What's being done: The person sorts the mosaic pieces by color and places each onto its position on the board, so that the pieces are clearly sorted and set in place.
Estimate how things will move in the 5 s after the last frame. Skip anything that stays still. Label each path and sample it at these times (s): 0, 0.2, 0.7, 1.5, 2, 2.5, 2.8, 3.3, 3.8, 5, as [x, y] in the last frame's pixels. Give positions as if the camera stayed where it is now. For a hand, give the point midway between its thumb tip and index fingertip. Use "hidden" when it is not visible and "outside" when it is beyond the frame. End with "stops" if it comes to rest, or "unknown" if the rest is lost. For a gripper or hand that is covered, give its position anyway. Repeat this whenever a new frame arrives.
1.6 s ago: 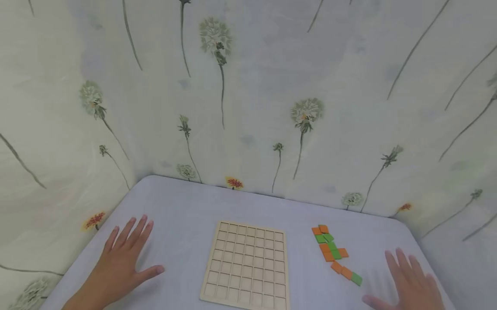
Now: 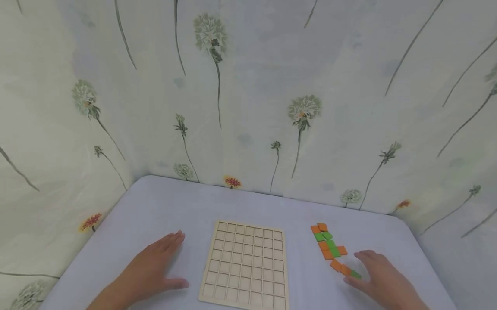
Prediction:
orange square mosaic tile: [346, 270] [346, 270] [346, 270] [345, 272] [343, 269] [343, 263] [338, 259] [324, 248] [309, 241] [265, 232]
left hand: [198, 253] [204, 259] [213, 269] [221, 275] stops
right hand: [354, 266] [353, 268] [351, 271] [351, 272] [352, 270] [348, 261] [344, 258] [332, 248] [318, 239] [275, 231]

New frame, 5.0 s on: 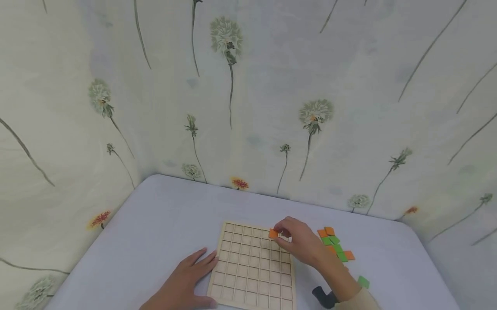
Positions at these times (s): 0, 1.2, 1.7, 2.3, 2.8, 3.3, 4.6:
orange square mosaic tile: [273, 234] [247, 239] stops
right hand: [283, 233] [257, 234] [257, 235] [257, 236] [257, 236] [258, 236] [272, 234]

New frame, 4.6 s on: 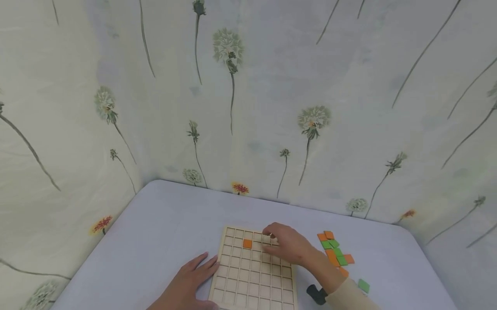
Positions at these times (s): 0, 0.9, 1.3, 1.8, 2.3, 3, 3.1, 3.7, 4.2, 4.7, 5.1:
right hand: [272, 238] [306, 236] [323, 235] [338, 236] [352, 241] [353, 249] [352, 251] [356, 253] stops

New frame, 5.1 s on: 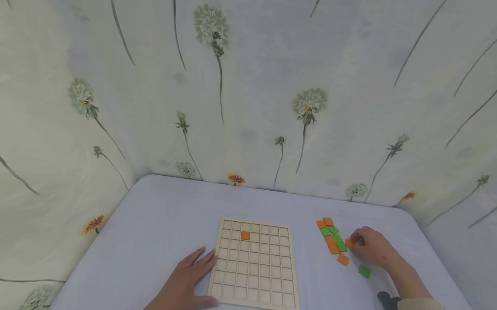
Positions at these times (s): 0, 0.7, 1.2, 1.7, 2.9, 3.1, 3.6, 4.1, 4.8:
orange square mosaic tile: [349, 243] [350, 242] [349, 237] [347, 236] [335, 229] [332, 228] [323, 226] [309, 222] [284, 220]
right hand: [357, 240] [357, 240] [356, 236] [354, 235] [341, 229] [338, 227] [331, 225] [318, 221] [294, 220]

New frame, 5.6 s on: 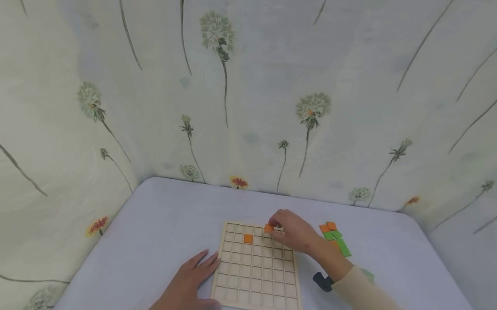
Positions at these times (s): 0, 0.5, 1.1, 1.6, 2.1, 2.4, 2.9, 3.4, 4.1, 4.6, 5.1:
orange square mosaic tile: [269, 228] [261, 234] [258, 238] stops
right hand: [279, 227] [269, 233] [268, 236] [267, 236] [268, 238] [268, 239] [271, 235] [280, 232] [319, 224] [341, 239] [350, 256]

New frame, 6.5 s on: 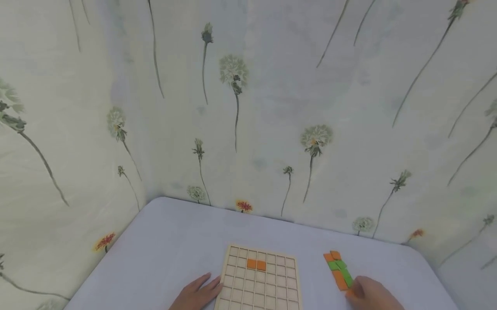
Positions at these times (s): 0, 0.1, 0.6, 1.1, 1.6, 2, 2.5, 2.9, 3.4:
orange square mosaic tile: [349, 294] [349, 294] [343, 281] [338, 274] [329, 264] [320, 260] [305, 256] [290, 256] [279, 258]
right hand: [355, 293] [353, 289] [346, 278] [343, 271] [333, 261] [324, 258] [310, 256] [296, 254] [285, 257]

